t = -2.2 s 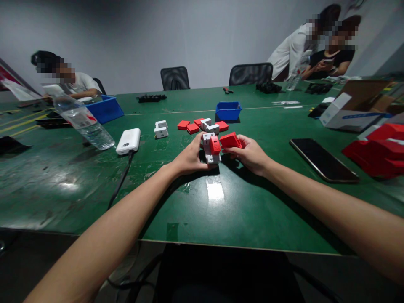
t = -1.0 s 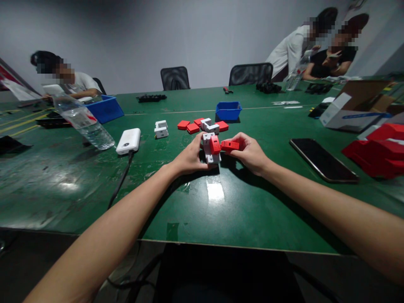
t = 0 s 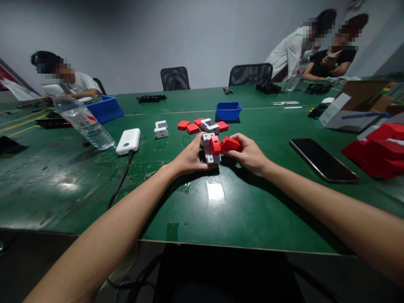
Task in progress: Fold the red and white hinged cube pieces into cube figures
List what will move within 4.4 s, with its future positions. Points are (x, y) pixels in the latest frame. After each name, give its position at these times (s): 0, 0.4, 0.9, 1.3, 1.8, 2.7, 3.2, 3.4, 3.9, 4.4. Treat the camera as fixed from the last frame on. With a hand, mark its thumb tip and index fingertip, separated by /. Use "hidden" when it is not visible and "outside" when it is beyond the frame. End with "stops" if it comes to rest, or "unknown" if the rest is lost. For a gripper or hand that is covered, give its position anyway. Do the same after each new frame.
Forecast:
right hand: (223, 153)/(229, 144) (223, 153)/(232, 144) (224, 155)/(231, 145) (222, 152)/(228, 144) (224, 155)/(226, 146) (222, 155)/(223, 146) (224, 153)/(234, 143) (222, 153)/(231, 143) (224, 151)/(223, 141) (221, 149)/(220, 141)

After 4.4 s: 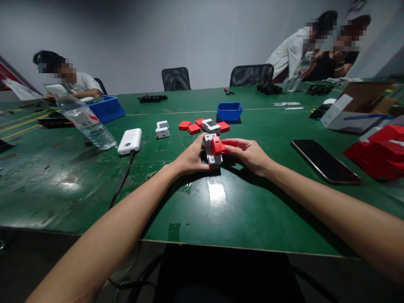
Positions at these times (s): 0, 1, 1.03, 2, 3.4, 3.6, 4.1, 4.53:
red plastic module: (230, 146) (231, 149) (231, 149) (231, 149) (230, 146) (231, 142) (221, 148) (225, 143)
left hand: (216, 168)/(215, 138) (216, 168)/(213, 137) (216, 168)/(214, 137) (216, 168)/(214, 137) (217, 168)/(214, 138) (216, 160)/(202, 138) (220, 161)/(206, 137) (218, 161)/(205, 132)
right hand: (223, 149)/(222, 142) (226, 155)/(225, 143) (226, 155)/(225, 143) (227, 155)/(229, 150) (227, 149)/(230, 144) (226, 147)/(233, 142) (225, 154)/(222, 146) (225, 155)/(233, 153)

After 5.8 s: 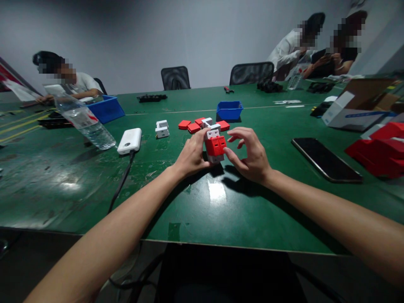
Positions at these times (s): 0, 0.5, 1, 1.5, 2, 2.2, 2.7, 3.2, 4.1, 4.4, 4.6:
white base block with red insert: (213, 144) (221, 151) (220, 150) (220, 151) (218, 158) (217, 163) (221, 168) (220, 166) (208, 168) (201, 167) (201, 167)
red plastic module: (219, 146) (229, 154) (227, 157) (229, 156) (230, 165) (229, 174) (231, 177) (230, 174) hidden hidden hidden
left hand: (217, 161)/(213, 129) (223, 174)/(223, 134) (228, 164)/(223, 145) (230, 159)/(221, 148) (205, 134)/(216, 145) (209, 139)/(220, 150) (215, 142)/(218, 163) (220, 140)/(219, 163) (191, 128)/(211, 147) unknown
right hand: (225, 152)/(227, 136) (217, 165)/(216, 141) (217, 174)/(217, 142) (219, 170)/(215, 145) (219, 173)/(210, 147) (217, 178)/(208, 149) (217, 186)/(208, 150) (212, 184)/(209, 150) (205, 177)/(192, 153) (200, 167)/(190, 152) (201, 166)/(190, 151)

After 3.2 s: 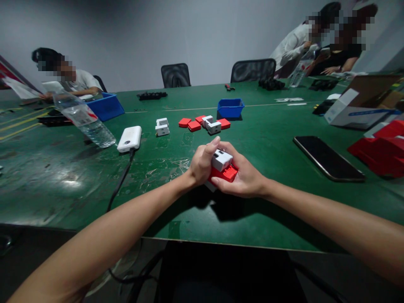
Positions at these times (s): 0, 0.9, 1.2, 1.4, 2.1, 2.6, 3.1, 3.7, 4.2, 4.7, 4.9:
white base block with red insert: (220, 164) (208, 166) (201, 165) (201, 165) (202, 153) (204, 155) (203, 153) (202, 151) (209, 138) (203, 148) (206, 153)
red plastic module: (230, 173) hidden hidden hidden (209, 160) (212, 162) (210, 162) (213, 145) (212, 150) (211, 156) (214, 162)
left hand: (220, 138)/(219, 161) (191, 125)/(211, 145) unknown
right hand: (212, 183)/(209, 148) (204, 175)/(191, 151) (200, 165)/(190, 150) (200, 164)/(190, 149) (194, 180)/(197, 128) (193, 179)/(194, 146) (191, 178)/(195, 146) (196, 158)/(204, 135) (220, 126)/(207, 135) (193, 169)/(199, 132) (194, 177)/(195, 137)

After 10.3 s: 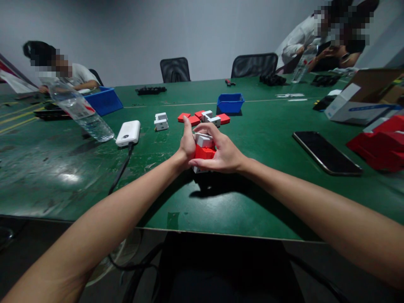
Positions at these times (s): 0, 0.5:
right hand: (192, 165)/(195, 134) (195, 175)/(188, 139)

